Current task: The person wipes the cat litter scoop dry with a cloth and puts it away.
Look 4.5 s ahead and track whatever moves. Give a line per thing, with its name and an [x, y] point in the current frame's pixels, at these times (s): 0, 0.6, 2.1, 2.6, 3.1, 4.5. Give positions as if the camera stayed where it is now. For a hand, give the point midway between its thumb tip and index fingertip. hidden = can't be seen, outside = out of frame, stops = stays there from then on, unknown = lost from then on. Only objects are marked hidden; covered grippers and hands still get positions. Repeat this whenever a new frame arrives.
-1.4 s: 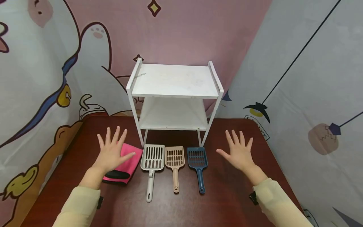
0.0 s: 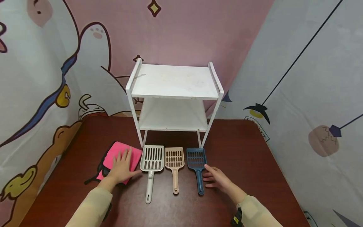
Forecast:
pink cloth with black edge: [118, 161] [118, 161] [115, 155] [121, 156] [129, 153] [169, 159]
blue litter scoop: [197, 165] [198, 165] [206, 160] [205, 159] [201, 159] [187, 159]
left hand: [139, 160] [136, 162] [113, 146] [119, 142] [128, 138] [177, 156]
right hand: [210, 168] [206, 172] [219, 167] [219, 166] [214, 166] [197, 163]

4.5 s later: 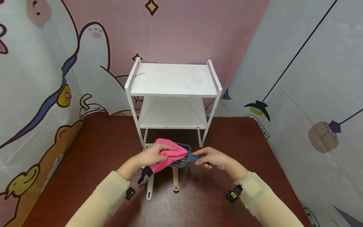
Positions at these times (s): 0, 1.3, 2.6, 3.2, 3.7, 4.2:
pink cloth with black edge: [167, 156] [168, 152] [174, 149] [165, 146] [165, 147] [162, 148]
left hand: [176, 154] [170, 147] [179, 150] [167, 140] stops

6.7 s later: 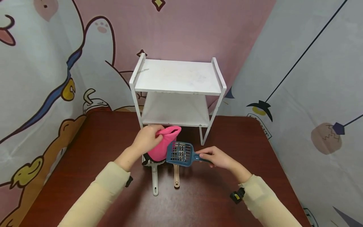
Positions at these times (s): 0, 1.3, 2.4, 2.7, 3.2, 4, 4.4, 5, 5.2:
pink cloth with black edge: [162, 145] [163, 158] [164, 155] [164, 154] [154, 151] [126, 146] stops
blue litter scoop: [186, 155] [185, 157] [184, 154] [186, 152] [196, 143] [197, 99] [200, 85] [203, 82] [203, 83]
left hand: [167, 134] [178, 147] [179, 146] [177, 145] [163, 137] [131, 133] [127, 135] stops
right hand: [201, 156] [201, 157] [201, 155] [204, 153] [214, 146] [219, 107] [218, 94] [219, 94] [219, 99]

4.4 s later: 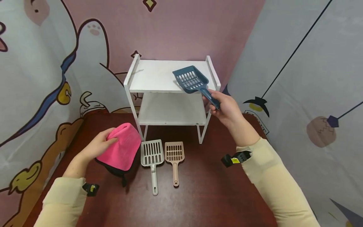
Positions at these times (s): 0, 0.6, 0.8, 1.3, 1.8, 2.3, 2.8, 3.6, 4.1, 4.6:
blue litter scoop: [195, 84] [198, 81] [197, 81] [197, 76] [198, 75] stops
right hand: [212, 92] [212, 93] [213, 97] [209, 90] [209, 93] [208, 97] [194, 143] [186, 164] [181, 164] [185, 163]

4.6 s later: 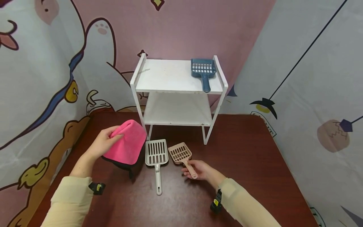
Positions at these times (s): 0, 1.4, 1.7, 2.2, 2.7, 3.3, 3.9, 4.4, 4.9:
pink cloth with black edge: [126, 144] [144, 147] [149, 148] [161, 154] [159, 154] [151, 147] [156, 149] [164, 149] [159, 145]
beige litter scoop: [182, 157] [180, 151] [177, 151] [180, 155] [179, 153] [182, 144] [179, 151] [180, 153] [180, 148]
left hand: [128, 132] [150, 136] [163, 136] [178, 154] [173, 160] [162, 144] [172, 137] [180, 146] [174, 139]
right hand: [189, 164] [197, 157] [193, 155] [193, 157] [192, 155] [198, 149] [195, 154] [192, 153] [193, 150]

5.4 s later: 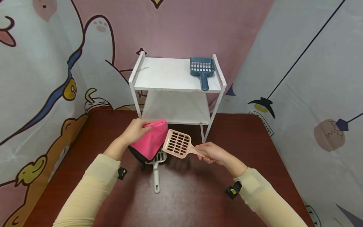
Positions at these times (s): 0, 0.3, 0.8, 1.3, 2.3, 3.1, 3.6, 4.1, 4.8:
pink cloth with black edge: [149, 141] [149, 143] [149, 148] [150, 150] [153, 147] [149, 142] [157, 144] [156, 147] [160, 154]
beige litter scoop: [182, 146] [183, 145] [184, 149] [184, 147] [184, 147] [183, 151] [178, 155] [179, 153] [176, 151]
left hand: [159, 126] [159, 128] [160, 133] [162, 137] [167, 140] [159, 127] [172, 133] [173, 138] [176, 140]

